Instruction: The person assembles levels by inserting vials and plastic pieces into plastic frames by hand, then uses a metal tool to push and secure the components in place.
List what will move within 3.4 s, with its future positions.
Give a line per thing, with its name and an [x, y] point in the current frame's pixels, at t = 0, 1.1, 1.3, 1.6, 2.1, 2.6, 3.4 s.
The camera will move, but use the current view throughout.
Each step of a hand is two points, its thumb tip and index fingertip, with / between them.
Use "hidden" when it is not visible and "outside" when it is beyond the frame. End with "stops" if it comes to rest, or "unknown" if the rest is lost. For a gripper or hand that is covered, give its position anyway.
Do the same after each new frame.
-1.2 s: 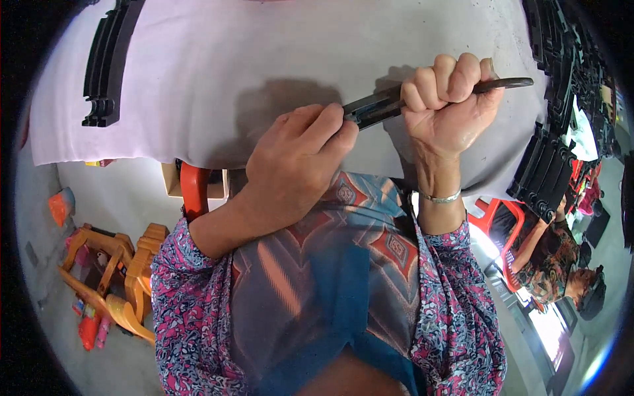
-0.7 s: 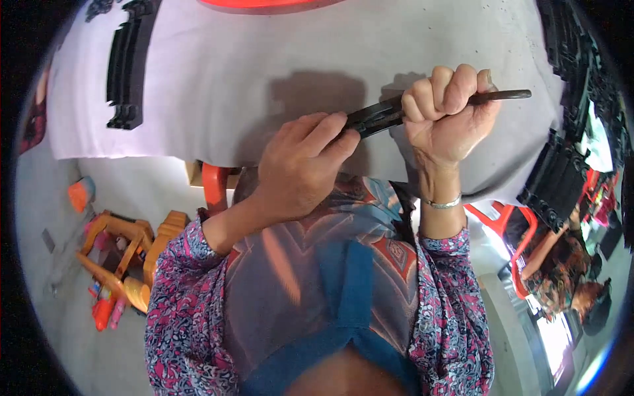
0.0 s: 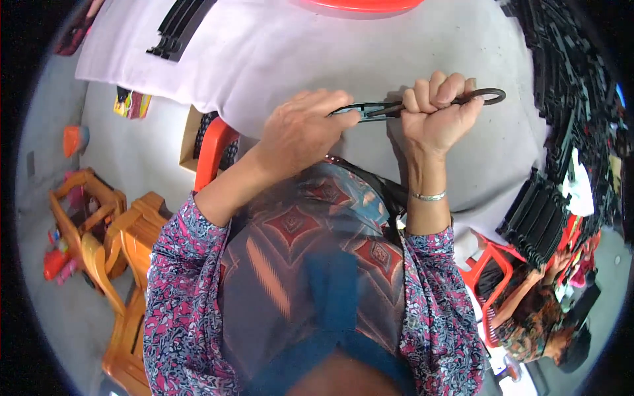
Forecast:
black plastic level frame: [361, 113] [364, 114] [364, 113] [363, 113] [368, 110] [357, 104] [233, 9]
metal rod tool with ring handle: [460, 99] [463, 104] [462, 100] [461, 100] [471, 117] [455, 118] [451, 115]
left hand: [337, 126]/[354, 115] [340, 129]/[353, 119] [341, 129]/[353, 120] [340, 126]/[354, 117] [341, 131]/[348, 106] [318, 122]/[327, 93] [222, 41]/[207, 23]
right hand: [476, 83]/[446, 98] [482, 92]/[448, 105] [481, 87]/[448, 103] [480, 88]/[449, 102] [506, 90]/[484, 87] [469, 84]/[465, 103] [465, 80]/[470, 101]

